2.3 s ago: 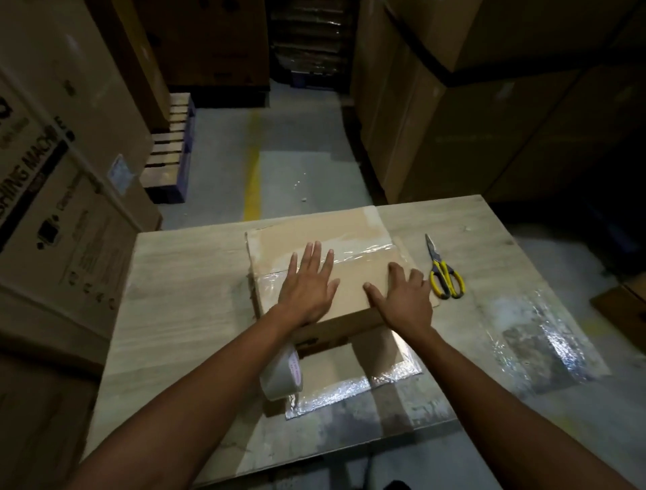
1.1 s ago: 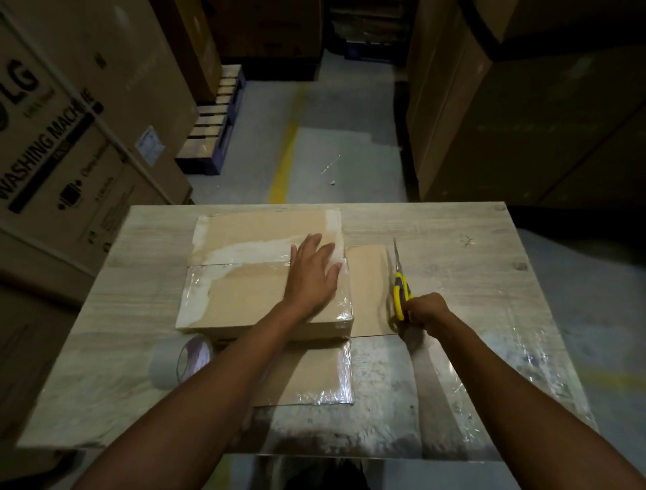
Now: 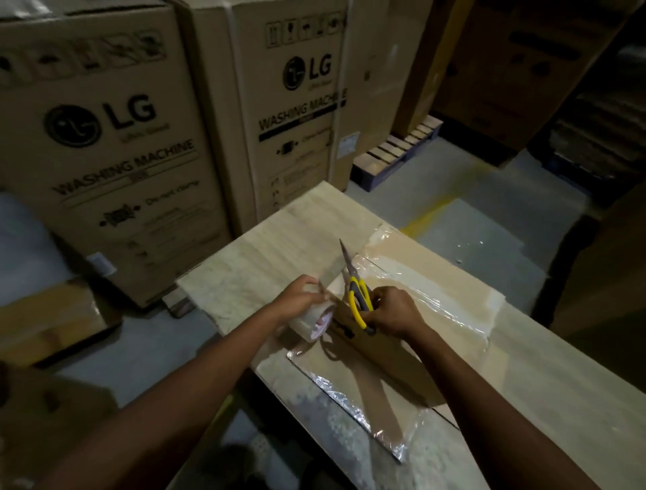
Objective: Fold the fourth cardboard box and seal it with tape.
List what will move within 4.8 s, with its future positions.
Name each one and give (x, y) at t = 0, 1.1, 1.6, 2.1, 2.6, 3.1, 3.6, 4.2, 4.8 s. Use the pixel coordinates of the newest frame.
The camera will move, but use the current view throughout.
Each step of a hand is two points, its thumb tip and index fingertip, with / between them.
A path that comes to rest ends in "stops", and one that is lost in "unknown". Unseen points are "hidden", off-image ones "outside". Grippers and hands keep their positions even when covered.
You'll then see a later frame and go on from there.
brown cardboard box: (419, 318) (419, 318) (419, 318) (419, 318) (419, 318) (419, 318) (419, 318) (418, 309) (405, 294)
roll of clear tape: (313, 317) (314, 355) (313, 358) (313, 356) (315, 356) (317, 357) (298, 374) (331, 243) (422, 268)
yellow-handled scissors: (355, 290) (395, 324) (394, 330) (395, 333) (371, 337) (369, 335) (370, 339) (415, 272) (490, 317)
left hand: (326, 295)/(321, 283) (317, 333)/(318, 330) (318, 331)/(318, 330) (316, 331)/(318, 331) (318, 331)/(318, 329) (319, 330)/(320, 330) (307, 351)/(310, 352) (353, 258)/(359, 246) (421, 296)/(438, 292)
right hand: (359, 316)/(375, 317) (398, 321)/(401, 335) (392, 326)/(406, 340) (395, 327)/(409, 343) (370, 333)/(385, 346) (367, 332)/(385, 346) (372, 342)/(384, 348) (396, 286)/(392, 291) (482, 341)/(487, 341)

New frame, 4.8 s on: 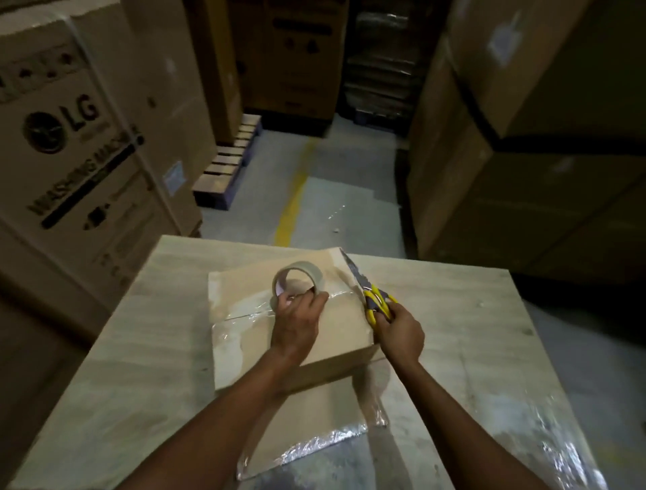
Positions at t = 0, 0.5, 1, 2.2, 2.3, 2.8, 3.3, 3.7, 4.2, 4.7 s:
brown cardboard box: (293, 323) (272, 328) (279, 320) (263, 327) (260, 329) (256, 331) (260, 331) (252, 334) (256, 326) (259, 331)
roll of clear tape: (298, 283) (326, 273) (325, 273) (179, 298) (179, 300) (178, 307) (182, 305) (182, 304) (174, 304) (162, 298)
yellow-handled scissors: (370, 293) (387, 339) (423, 326) stops
left hand: (311, 308)/(322, 296) (342, 298)/(348, 290) (341, 294)/(343, 291) (174, 284)/(179, 283) (175, 284)/(179, 283) (181, 286)/(183, 289) (182, 288)/(187, 288) (180, 288)/(185, 289) (182, 291)/(187, 290) (193, 295)/(196, 295)
right hand: (376, 313)/(380, 309) (382, 343)/(384, 372) (425, 338)/(430, 347) (186, 345)/(197, 331) (174, 358)/(189, 335) (172, 376)/(187, 366) (187, 382)/(187, 378) (168, 371)/(189, 354) (170, 365)/(208, 327) (308, 313)/(332, 293)

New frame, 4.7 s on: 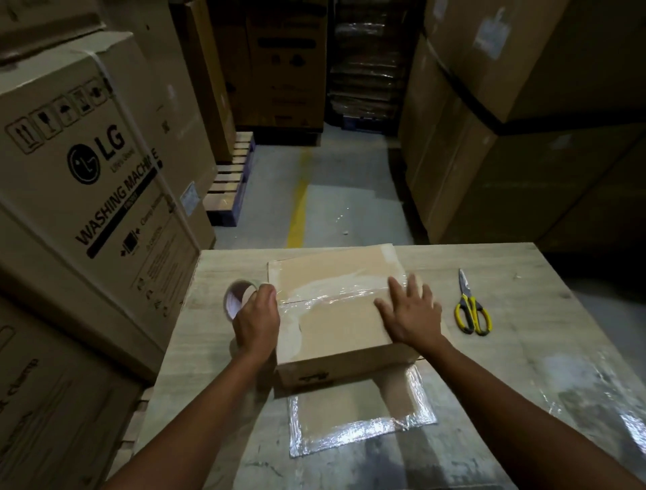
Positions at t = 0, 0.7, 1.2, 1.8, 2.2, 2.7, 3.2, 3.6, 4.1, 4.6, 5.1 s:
brown cardboard box: (343, 318) (346, 314) (346, 310) (336, 310) (332, 309) (329, 310) (327, 312) (321, 315) stops
roll of clear tape: (243, 300) (352, 275) (407, 282) (403, 280) (403, 275) (403, 276) (409, 280) (414, 308) (419, 318) (418, 362) (408, 383)
left hand: (271, 294)/(273, 294) (358, 248)/(360, 249) (404, 253)/(405, 251) (398, 242)/(398, 247) (398, 245)/(392, 255) (387, 232)/(389, 231) (400, 245)/(393, 261) (398, 249)/(393, 262) stops
right hand: (378, 298)/(393, 279) (359, 303)/(387, 273) (412, 274)/(433, 258) (404, 283)/(430, 253) (405, 275)/(431, 248) (405, 275)/(430, 248) (408, 284)/(445, 262) (422, 294)/(446, 272) (416, 322)/(455, 289) (430, 330)/(445, 314) (422, 348)/(436, 328)

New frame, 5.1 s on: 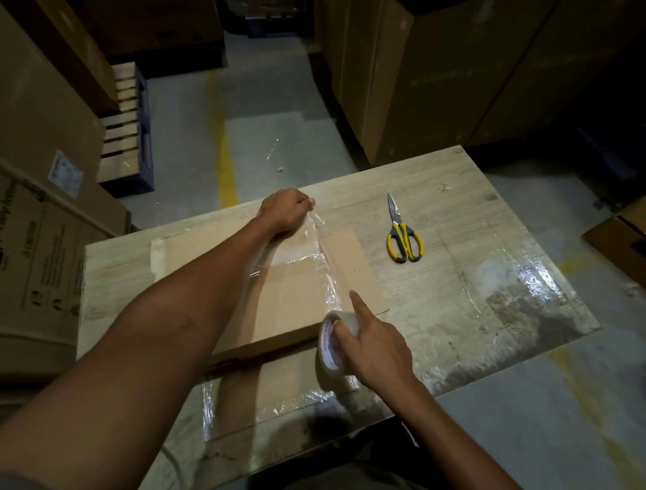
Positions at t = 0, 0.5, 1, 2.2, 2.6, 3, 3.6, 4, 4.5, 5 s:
brown cardboard box: (242, 295) (243, 294) (243, 297) (242, 296) (230, 303) (231, 300) (229, 293) (228, 291) (227, 314) (226, 328)
yellow-handled scissors: (401, 231) (401, 231) (401, 231) (401, 231) (401, 231) (401, 231) (400, 231) (378, 251) (315, 246) (300, 259)
left hand: (311, 200)/(310, 208) (310, 199)/(311, 209) (315, 213)/(309, 211) (330, 240)/(325, 231) (317, 246)/(297, 210) (315, 245)/(298, 212) (292, 214)/(279, 204) (277, 200)/(279, 196) (290, 241)/(276, 224) (288, 274)/(261, 258)
right hand: (337, 315)/(354, 284) (331, 321)/(345, 291) (330, 324)/(343, 292) (327, 298)/(333, 315) (323, 284)/(327, 297) (342, 276)/(348, 302) (396, 250)/(412, 245) (383, 266)/(397, 269) (307, 285)/(323, 264) (308, 288)/(316, 283)

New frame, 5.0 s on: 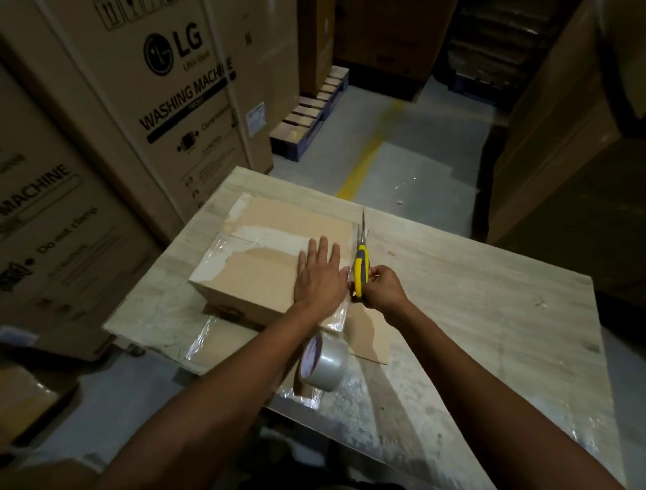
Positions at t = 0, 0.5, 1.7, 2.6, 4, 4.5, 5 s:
brown cardboard box: (278, 268) (319, 251) (327, 263) (327, 263) (327, 263) (316, 254) (318, 246)
roll of clear tape: (324, 361) (324, 361) (347, 360) (349, 363) (335, 290) (365, 225) (366, 223)
yellow-handled scissors: (361, 261) (392, 265) (407, 300) (446, 394) (437, 384) (443, 371) (459, 321)
left hand: (345, 264)/(335, 240) (362, 248)/(364, 240) (361, 341)/(363, 341) (364, 337)/(364, 343) (334, 271)/(343, 277) (378, 257)/(383, 249) (377, 261)/(385, 247)
right hand: (351, 284)/(360, 286) (363, 287)/(391, 281) (388, 295)/(399, 300) (423, 373)/(434, 372) (411, 367)/(421, 364) (413, 370)/(426, 381) (439, 341)/(441, 353)

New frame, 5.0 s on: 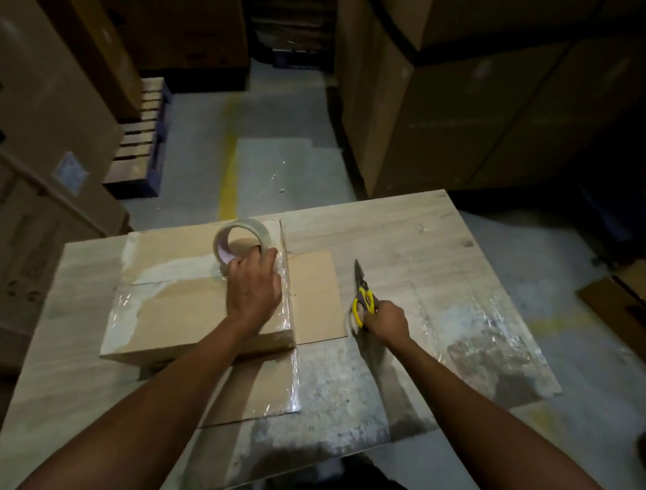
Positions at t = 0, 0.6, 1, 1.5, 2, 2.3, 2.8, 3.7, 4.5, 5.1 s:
brown cardboard box: (202, 293) (195, 300) (196, 298) (196, 301) (194, 303) (194, 303) (194, 303) (194, 303) (194, 303) (206, 293)
roll of clear tape: (241, 243) (234, 246) (233, 245) (230, 246) (246, 261) (242, 273) (236, 270) (237, 263) (246, 260) (336, 235)
left hand: (271, 275)/(271, 258) (261, 267)/(263, 251) (261, 260)/(263, 249) (258, 254)/(262, 253) (244, 243)/(256, 252) (240, 252)/(254, 260) (231, 245)/(251, 257) (235, 237)/(234, 242) (231, 238)/(230, 243) (281, 260)/(270, 238)
right hand: (363, 312)/(370, 320) (281, 297)/(282, 288) (267, 320)/(280, 292) (271, 340)/(272, 288) (262, 247)/(252, 233) (257, 250)/(247, 234) (251, 251)/(245, 238) (245, 233)/(246, 232) (257, 247)/(253, 264) (339, 233)/(340, 232)

